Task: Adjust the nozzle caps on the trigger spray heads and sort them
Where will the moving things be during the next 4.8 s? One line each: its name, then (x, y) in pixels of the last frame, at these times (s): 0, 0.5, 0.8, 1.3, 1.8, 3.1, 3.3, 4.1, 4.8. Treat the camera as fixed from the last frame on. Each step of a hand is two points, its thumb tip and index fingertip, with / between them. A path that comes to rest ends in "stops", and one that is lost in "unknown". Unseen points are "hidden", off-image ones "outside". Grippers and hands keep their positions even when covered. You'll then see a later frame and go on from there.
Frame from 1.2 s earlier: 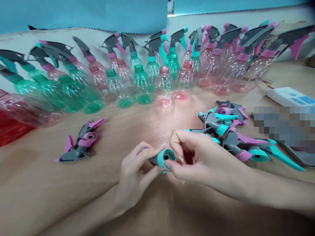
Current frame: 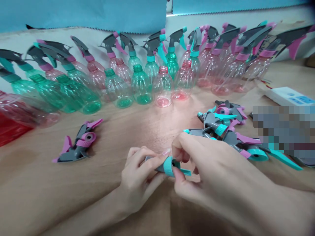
teal and gray trigger spray head: (164, 165) (166, 163) (162, 159) (162, 158) (162, 159) (163, 161) (163, 161) (166, 166) (232, 118)
left hand: (165, 168)/(170, 158) (164, 166)/(169, 154) (167, 165)/(164, 153) (168, 164)/(164, 152) (167, 165)/(164, 154) (170, 168)/(168, 154) (169, 167)/(167, 154) (173, 180)/(165, 155) (153, 178)/(153, 156)
right hand: (186, 166)/(183, 167) (192, 160)/(188, 166) (179, 153)/(175, 157) (177, 152)/(172, 163) (181, 153)/(173, 157) (181, 153)/(174, 162) (180, 156)/(173, 166) (191, 192)/(175, 162) (244, 133)/(237, 115)

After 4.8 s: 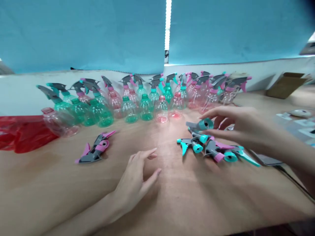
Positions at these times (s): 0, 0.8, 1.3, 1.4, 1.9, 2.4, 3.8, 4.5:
teal and gray trigger spray head: (202, 125) (206, 138) (212, 145) stops
pink and gray trigger spray head: (89, 157) (89, 157) (92, 153) (91, 156) (107, 162) (129, 168) (164, 163) (157, 157)
white ring gasket: hidden hidden hidden hidden hidden (124, 168) (160, 157) (157, 152)
left hand: (155, 168)/(156, 150) (189, 144)/(190, 136) (99, 147)/(100, 145) (93, 148)/(94, 147) (107, 154)/(96, 153) (126, 173)/(125, 167) (161, 161)/(165, 161) (160, 155)/(159, 156)
right hand: (203, 131)/(203, 123) (209, 143)/(206, 141) (144, 154)/(141, 153) (135, 154)/(131, 151) (129, 154)/(125, 150) (132, 162)/(134, 163) (171, 154)/(170, 160) (165, 154)/(164, 154)

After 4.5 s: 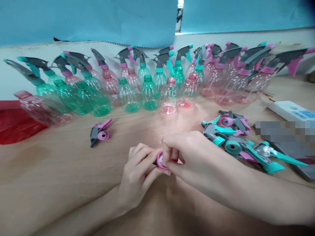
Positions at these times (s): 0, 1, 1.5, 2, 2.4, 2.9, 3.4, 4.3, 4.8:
pink and gray trigger spray head: (161, 160) (155, 166) (159, 164) (161, 164) (160, 158) (161, 158) (161, 157) (161, 158) (159, 156)
white ring gasket: (162, 159) hidden hidden hidden (175, 142) (165, 158) (164, 158) (163, 158) (160, 157)
left hand: (167, 166)/(165, 164) (161, 170)/(159, 177) unknown
right hand: (173, 163)/(173, 167) (178, 177)/(164, 183) (168, 158)/(167, 173) (169, 164)/(170, 177) (197, 145)/(190, 160) (166, 154)/(169, 151) (179, 145)/(179, 160) (178, 152)/(183, 166) (173, 159)/(170, 165)

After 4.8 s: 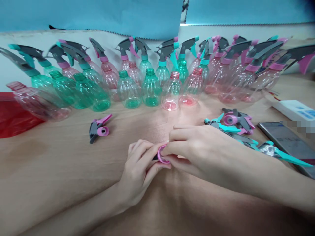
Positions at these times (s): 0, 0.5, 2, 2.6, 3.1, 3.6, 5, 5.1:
pink and gray trigger spray head: (163, 155) (164, 157) (198, 113) (214, 121) (204, 117) stops
pink and gray trigger spray head: (99, 129) (99, 129) (99, 129) (99, 129) (99, 129) (96, 134) (186, 157) (187, 156)
white ring gasket: (163, 155) (163, 156) (194, 112) hidden hidden hidden hidden hidden
left hand: (167, 162)/(167, 152) (170, 164)/(167, 152) (199, 118)/(194, 109) (217, 124)/(212, 121) (176, 127)/(179, 123) (102, 138)/(104, 128) (183, 159)/(190, 155) (182, 159)/(189, 158)
right hand: (176, 157)/(173, 163) (179, 158)/(178, 170) (246, 102)/(225, 107) (239, 100)/(224, 100) (214, 129)/(203, 122) (173, 159)/(168, 147) (196, 153)/(195, 158) (196, 153)/(192, 158)

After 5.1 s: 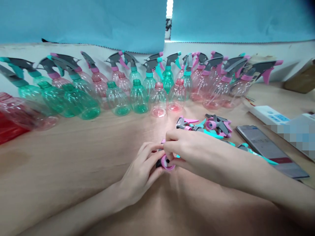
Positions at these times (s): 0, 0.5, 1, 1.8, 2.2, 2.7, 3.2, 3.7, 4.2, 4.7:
pink and gray trigger spray head: (166, 162) (157, 165) (160, 166) (158, 161) (158, 158) (157, 161) (159, 157) stops
left hand: (164, 165)/(170, 163) (161, 166)/(168, 163) (163, 166)/(163, 171) (160, 163)/(162, 164) (159, 163)/(165, 160) (159, 165)/(163, 162) (165, 165)/(164, 156) stops
right hand: (175, 158)/(172, 164) (172, 170)/(164, 182) (172, 170)/(178, 173) (171, 162)/(166, 166) (173, 166)/(160, 170) (169, 166)/(160, 169) (171, 154)/(167, 158) (168, 153)/(166, 161) (169, 156)/(174, 170) (169, 157)/(167, 165)

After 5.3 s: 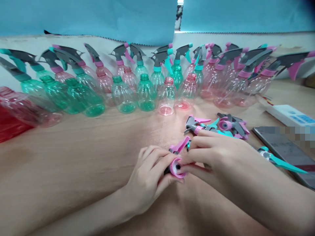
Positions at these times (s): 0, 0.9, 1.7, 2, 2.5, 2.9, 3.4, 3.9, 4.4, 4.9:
pink and gray trigger spray head: (176, 166) (174, 164) (198, 124) (214, 98) (212, 120) (205, 118) stops
teal and gray trigger spray head: (202, 150) (202, 150) (202, 150) (202, 150) (202, 150) (202, 150) (209, 155) (151, 182) (149, 178) (142, 181)
left hand: (181, 175)/(179, 162) (175, 171)/(177, 161) (206, 133)/(210, 118) (227, 108)/(228, 92) (219, 129)/(221, 124) (212, 157)/(218, 157) (193, 180)/(204, 166) (158, 191)/(157, 177) (159, 187)/(156, 176) (154, 187)/(150, 177)
right hand: (186, 163)/(184, 172) (181, 166)/(184, 178) (261, 178)/(247, 174) (288, 186)/(265, 177) (253, 179)/(247, 176) (230, 158)/(234, 147) (235, 166)/(222, 151) (150, 193)/(163, 181) (161, 174)/(166, 185) (159, 188)/(176, 206)

